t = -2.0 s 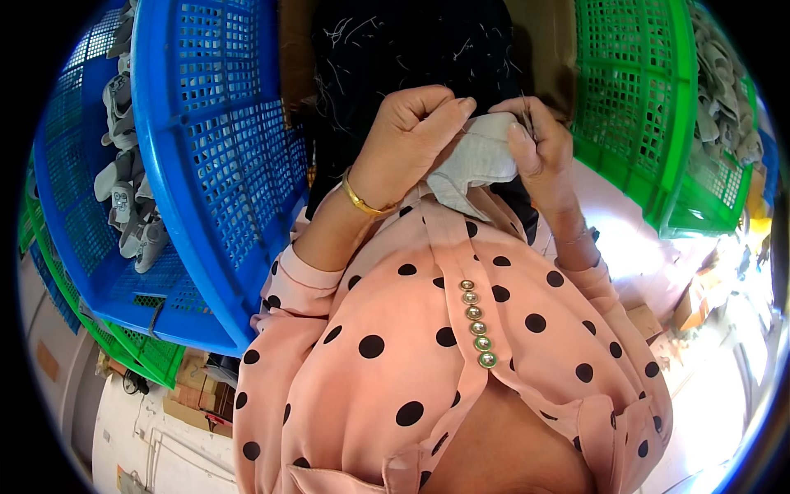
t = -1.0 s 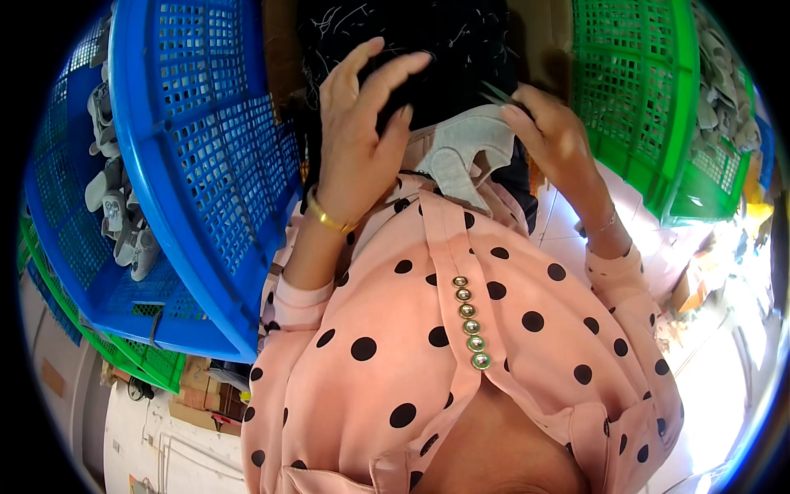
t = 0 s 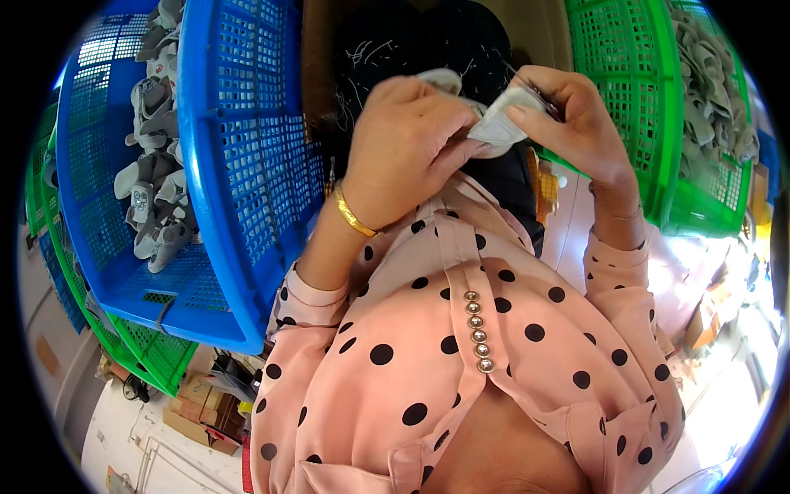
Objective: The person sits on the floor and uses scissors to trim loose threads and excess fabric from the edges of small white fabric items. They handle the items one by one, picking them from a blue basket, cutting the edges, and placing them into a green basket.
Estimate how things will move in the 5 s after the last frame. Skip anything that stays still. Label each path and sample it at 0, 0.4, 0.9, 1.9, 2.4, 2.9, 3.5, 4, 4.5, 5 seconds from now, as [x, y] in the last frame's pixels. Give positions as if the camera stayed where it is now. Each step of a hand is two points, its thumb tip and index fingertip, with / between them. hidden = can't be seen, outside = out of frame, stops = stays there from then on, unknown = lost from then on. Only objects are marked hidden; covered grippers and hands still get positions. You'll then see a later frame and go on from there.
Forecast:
small white fabric baby shoe: [484, 123] [466, 177] [466, 170] [462, 170] [468, 168] [469, 175] [469, 174] [469, 173] [458, 174] [455, 174]
metal thread snips: [538, 96] [482, 95] [496, 97] [466, 141] [485, 109] [496, 130] [490, 135] [491, 136] [483, 138] [495, 129]
left hand: [472, 148]/[470, 128] [445, 159]/[441, 148] [446, 149]/[443, 142] [431, 139]/[429, 140] [451, 144]/[453, 129] [455, 144]/[456, 134] [454, 141]/[448, 133] [454, 141]/[450, 134] [455, 153]/[434, 110] [453, 151]/[443, 109]
right hand: [507, 112]/[517, 117] [466, 108]/[464, 127] [476, 100]/[472, 118] [463, 149]/[496, 147] [472, 119]/[477, 141] [479, 130]/[485, 146] [490, 147]/[526, 146] [491, 149]/[525, 148] [476, 150]/[511, 152] [489, 138]/[517, 141]

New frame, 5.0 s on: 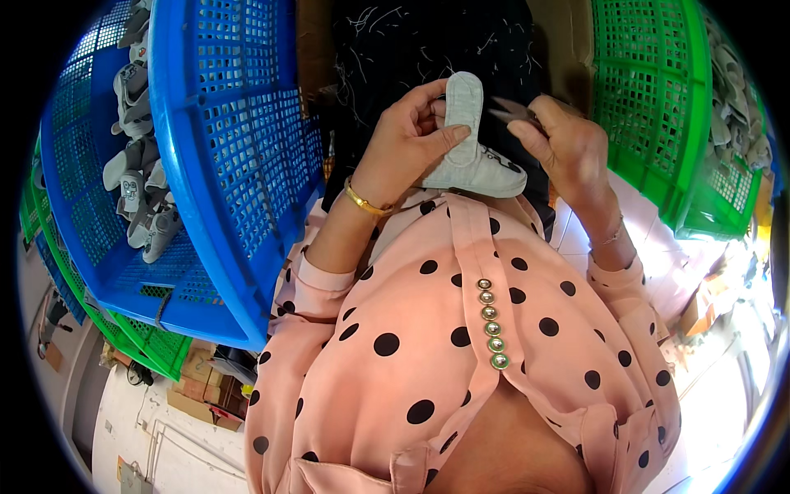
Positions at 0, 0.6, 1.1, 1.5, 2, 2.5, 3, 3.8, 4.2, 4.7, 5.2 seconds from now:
metal thread snips: [516, 112] [502, 124] [504, 130] [500, 130] [502, 119] hidden hidden hidden [505, 111] [503, 112] [555, 77]
left hand: [470, 134]/[458, 85] [468, 131]/[462, 89] [464, 129]/[458, 87] [465, 131]/[458, 89] [461, 129]/[458, 89] [463, 131]/[462, 97] [457, 129]/[453, 105] [462, 115]/[471, 117] [461, 115]/[468, 119] [460, 115]/[466, 121] [454, 120]/[462, 125]
right hand: [509, 122]/[539, 127] [505, 136]/[542, 136] [501, 145]/[540, 138] [499, 143]/[535, 139] [481, 142]/[509, 111] [497, 120]/[520, 98] [528, 85]/[550, 71] [507, 125]/[551, 125] [509, 124]/[548, 125] [500, 126]/[544, 130] [558, 82]/[541, 122]

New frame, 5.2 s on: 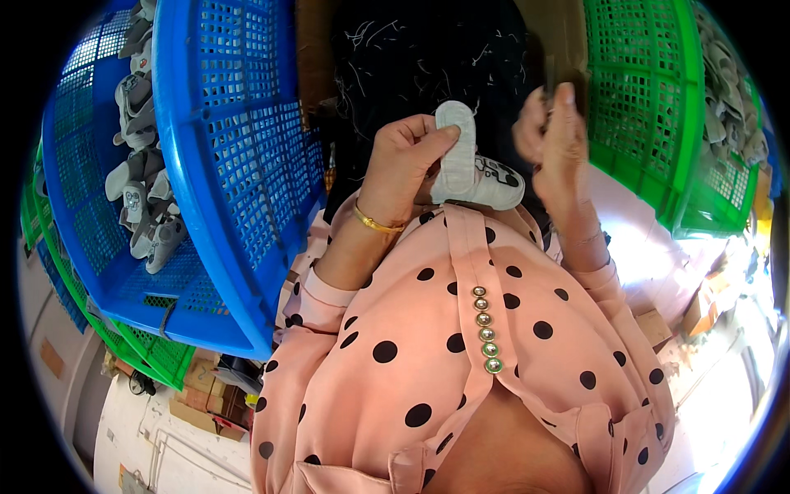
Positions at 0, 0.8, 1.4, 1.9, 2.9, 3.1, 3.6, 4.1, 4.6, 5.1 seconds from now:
metal thread snips: [549, 86] [505, 124] [498, 127] [495, 128] [510, 117] [508, 118] [507, 119] [508, 124] [503, 127] [512, 109]
right hand: [553, 91]/[537, 131] [499, 138]/[544, 142] [494, 140]/[536, 145] [491, 137]/[533, 141] [500, 131]/[549, 130] [500, 130]/[548, 130] [497, 131]/[543, 129] [504, 138]/[549, 136] stops

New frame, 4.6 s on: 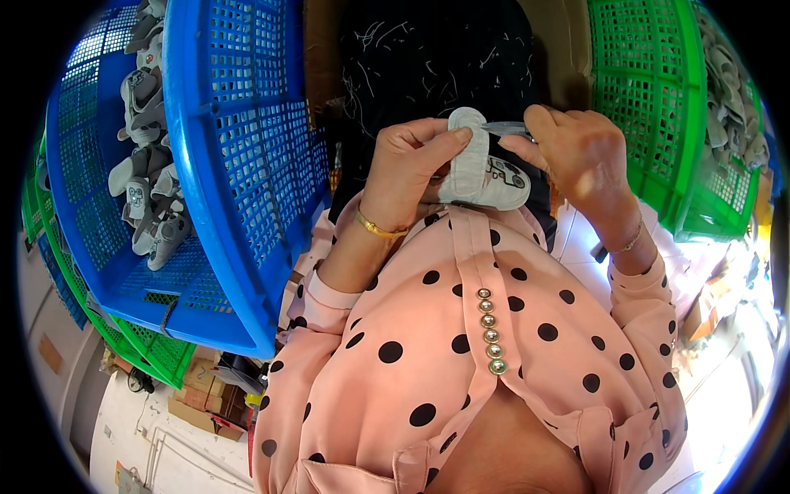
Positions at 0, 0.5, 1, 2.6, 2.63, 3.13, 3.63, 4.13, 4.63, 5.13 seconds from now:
metal thread snips: [510, 128] [519, 111] [503, 120] [501, 130] [501, 130] [513, 114] [537, 69] [500, 122] [544, 72] [503, 88]
left hand: [464, 133]/[475, 130] [465, 134]/[475, 131] [467, 141]/[473, 146] [452, 128]/[464, 139] [451, 129]/[463, 138] [456, 133]/[466, 141] [457, 135]/[465, 144] [460, 131]/[467, 145] [456, 127]/[459, 139] [463, 122]/[463, 91]
right hand: [509, 143]/[548, 140] [509, 138]/[536, 127] [501, 131]/[516, 116] [500, 144]/[541, 142] [501, 144]/[541, 142] [510, 139]/[526, 129] [521, 86]/[536, 65] [474, 137]/[491, 126] [527, 81]/[530, 82] [484, 104]/[479, 115]

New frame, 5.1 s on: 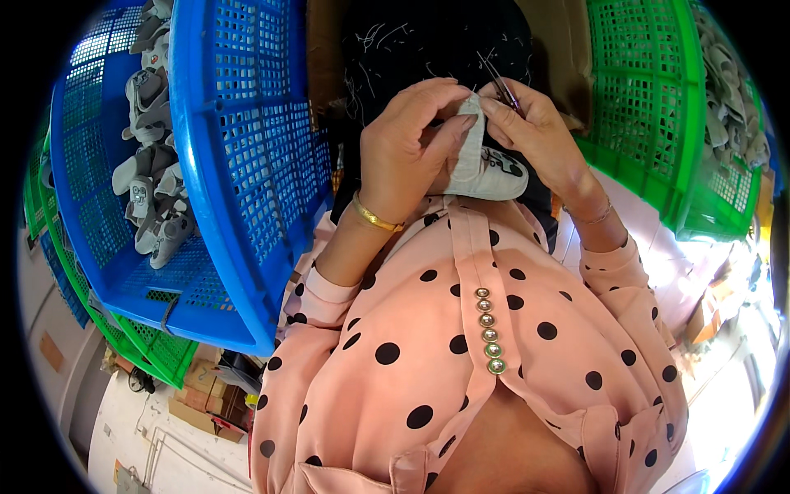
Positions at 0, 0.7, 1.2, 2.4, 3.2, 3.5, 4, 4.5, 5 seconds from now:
small white fabric baby shoe: [474, 165] [463, 162] [470, 161] [466, 103] [489, 164] [462, 176] [461, 174] [464, 180] [475, 182]
metal thread snips: [502, 86] [503, 85] [503, 79] [541, 68] [534, 54] [514, 89] [496, 110] [493, 118] [492, 108]
left hand: [463, 120]/[462, 89] [366, 78]/[334, 50] [463, 155]/[450, 143] [464, 101]/[455, 98] [489, 128]/[483, 128] [454, 118]/[460, 128] [449, 118]/[459, 122] [453, 125]/[462, 132] [470, 135]/[473, 137]
right hand: [483, 102]/[479, 114] [485, 102]/[484, 114] [483, 96]/[481, 106] [492, 68]/[495, 48] [510, 70]/[500, 80] [499, 103]/[512, 95] [488, 125]/[532, 116] [486, 132]/[533, 125] [476, 124]/[491, 97]

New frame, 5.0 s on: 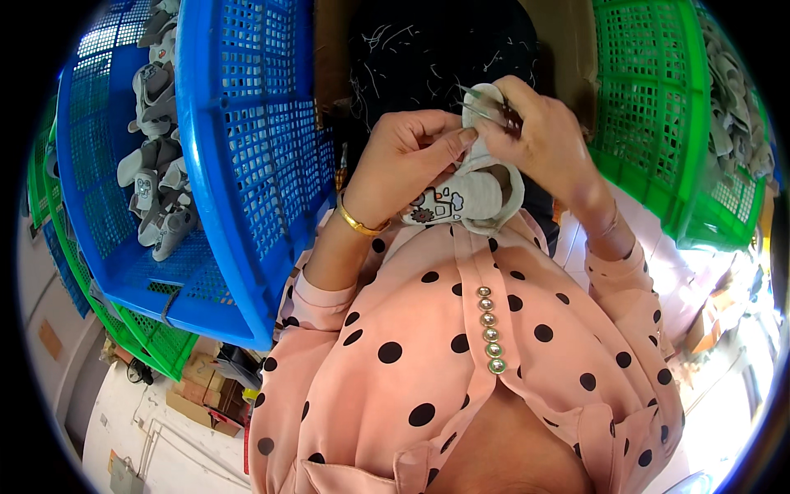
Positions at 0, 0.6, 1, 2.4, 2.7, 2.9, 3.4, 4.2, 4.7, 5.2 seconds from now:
small white fabric baby shoe: [475, 185] [469, 180] [471, 177] [475, 163] [485, 158] [488, 156] [484, 157] stops
metal thread snips: [494, 111] [519, 109] [513, 96] [541, 105] [531, 101] [530, 95] [503, 96] [502, 103] [498, 100] [519, 95]
left hand: [471, 138]/[475, 140] [463, 123]/[471, 126] [463, 135]/[470, 128] [426, 87]/[426, 82] [477, 111]/[476, 97] [477, 102]/[474, 98] [469, 98]/[465, 92] [471, 105]/[467, 96] [469, 108]/[467, 99] [458, 105]/[455, 91]
right hand: [477, 127]/[494, 101] [497, 120]/[507, 116] [487, 110]/[489, 126] [507, 111]/[504, 121] [502, 106]/[500, 109] [511, 106]/[540, 101] [502, 106]/[539, 106] [504, 111]/[538, 109] [497, 110]/[529, 108] [505, 105]/[539, 111]

